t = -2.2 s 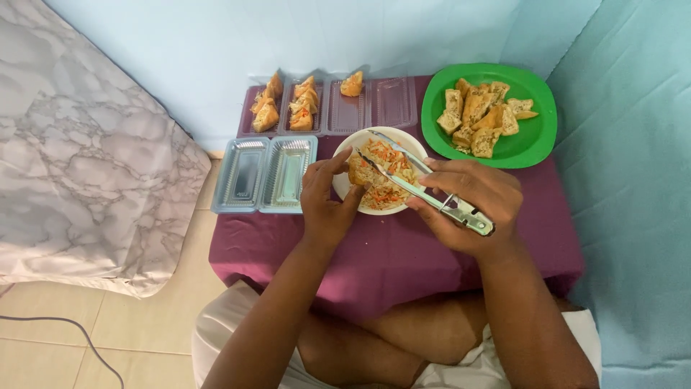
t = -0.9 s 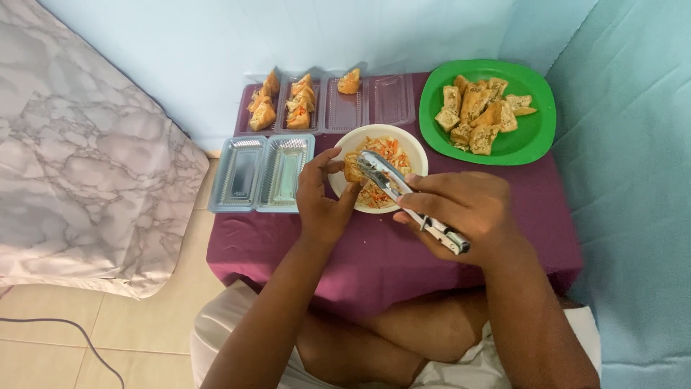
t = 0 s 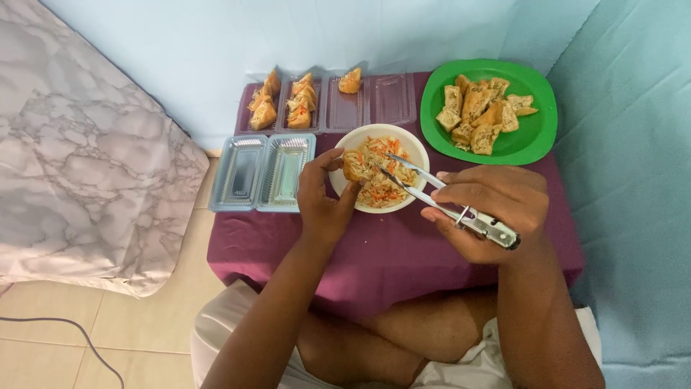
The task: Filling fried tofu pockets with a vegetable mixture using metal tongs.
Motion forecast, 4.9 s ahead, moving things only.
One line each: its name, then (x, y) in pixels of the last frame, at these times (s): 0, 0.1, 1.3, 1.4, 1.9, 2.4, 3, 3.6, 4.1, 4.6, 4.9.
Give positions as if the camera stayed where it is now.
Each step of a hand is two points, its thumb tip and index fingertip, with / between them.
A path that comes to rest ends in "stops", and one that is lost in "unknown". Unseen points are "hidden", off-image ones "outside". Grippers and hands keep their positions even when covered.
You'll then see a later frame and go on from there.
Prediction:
metal tongs: (448, 201) (447, 186) (482, 144) (488, 142) (476, 160) (479, 158) (436, 162) (420, 159) (423, 177) (397, 203) (415, 202)
right hand: (429, 202)/(436, 196) (433, 186)/(445, 179) (480, 162)/(493, 135) (487, 163)/(500, 133) (473, 180)/(478, 150) (473, 179)/(482, 151) (432, 179)/(437, 152) (420, 175)/(425, 142) (415, 185)/(425, 169) (394, 211)/(399, 205) (413, 210)/(417, 202)

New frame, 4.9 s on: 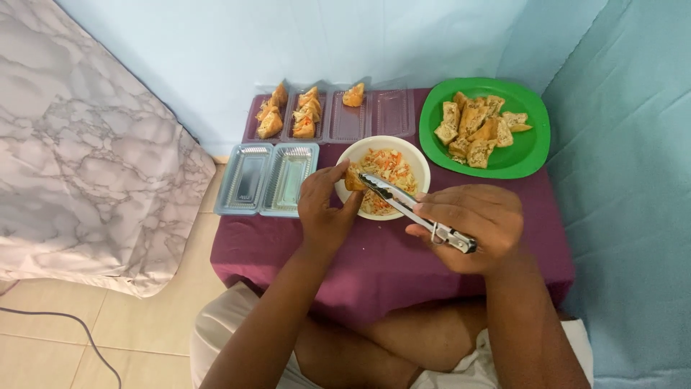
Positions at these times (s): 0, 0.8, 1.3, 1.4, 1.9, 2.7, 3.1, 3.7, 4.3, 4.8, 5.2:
metal tongs: (416, 212) (414, 204) (432, 181) (427, 173) (407, 170) stops
stuffed fried tofu pocket: (355, 178) (358, 176) (354, 175) (349, 174) (341, 186) (383, 259) (378, 262) (369, 247) (387, 204) (379, 197) (382, 186)
left hand: (361, 188)/(345, 161) (360, 188)/(345, 160) (358, 186)/(339, 159) (356, 186)/(335, 160) (350, 200)/(330, 172) (383, 290)/(373, 241) (376, 304)/(360, 263) (375, 281)/(348, 242) (388, 224)/(365, 196) (380, 213)/(361, 187) (376, 202)/(364, 166)
right hand: (414, 219)/(417, 212) (413, 216)/(414, 208) (428, 191)/(440, 178) (425, 183)/(438, 163) (429, 162)/(472, 121) (408, 281)/(378, 235) (399, 277)/(383, 241) (387, 265)/(378, 228) (391, 224)/(397, 185) (383, 208)/(392, 179) (381, 200)/(396, 169)

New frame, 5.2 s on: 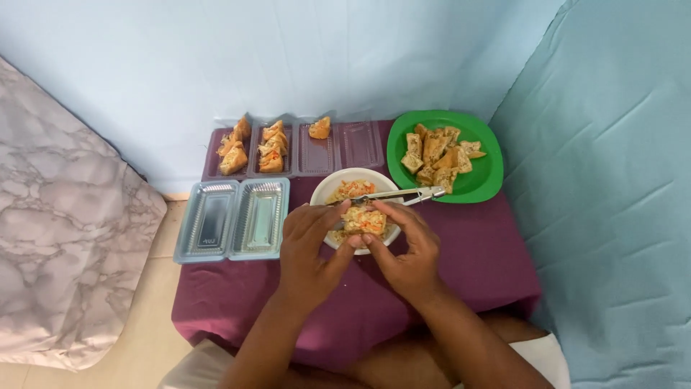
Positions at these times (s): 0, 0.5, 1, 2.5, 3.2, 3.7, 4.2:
stuffed fried tofu pocket: (365, 221) (352, 219) (351, 229) (351, 218) (342, 227) (348, 219) (348, 214)
left hand: (361, 238)/(346, 203) (348, 237)/(331, 200) (353, 244)/(333, 208) (349, 241)/(333, 208) (347, 244)/(337, 209) (336, 233)/(326, 204) (342, 233)/(330, 215)
right hand: (364, 234)/(377, 204) (353, 237)/(370, 209) (353, 240)/(367, 219) (356, 236)/(371, 210) (342, 236)/(357, 217) (351, 231)/(367, 212) (352, 229)/(370, 214)

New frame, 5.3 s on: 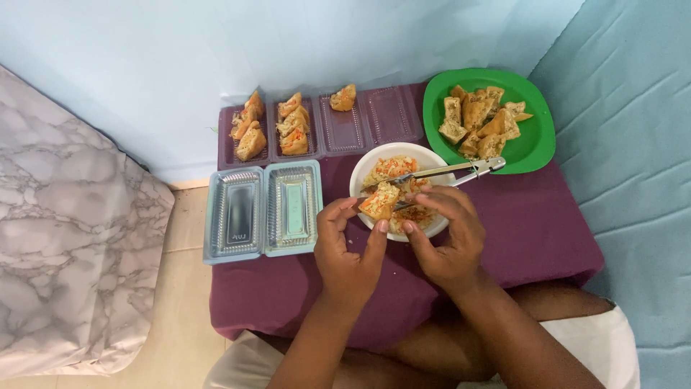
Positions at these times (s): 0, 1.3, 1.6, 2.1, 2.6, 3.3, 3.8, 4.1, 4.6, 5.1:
stuffed fried tofu pocket: (380, 202) (387, 202) (391, 204) (394, 203) (390, 198) (390, 205) (392, 208) (390, 209) (391, 212) (396, 214)
left hand: (383, 222)/(354, 200) (372, 219)/(355, 196) (375, 219)/(366, 205) (383, 220)/(370, 199) (387, 221)/(367, 194) (384, 220)/(374, 200) (406, 231)/(376, 205) (404, 229)/(375, 209) (392, 226)/(378, 210) (389, 226)/(379, 205)

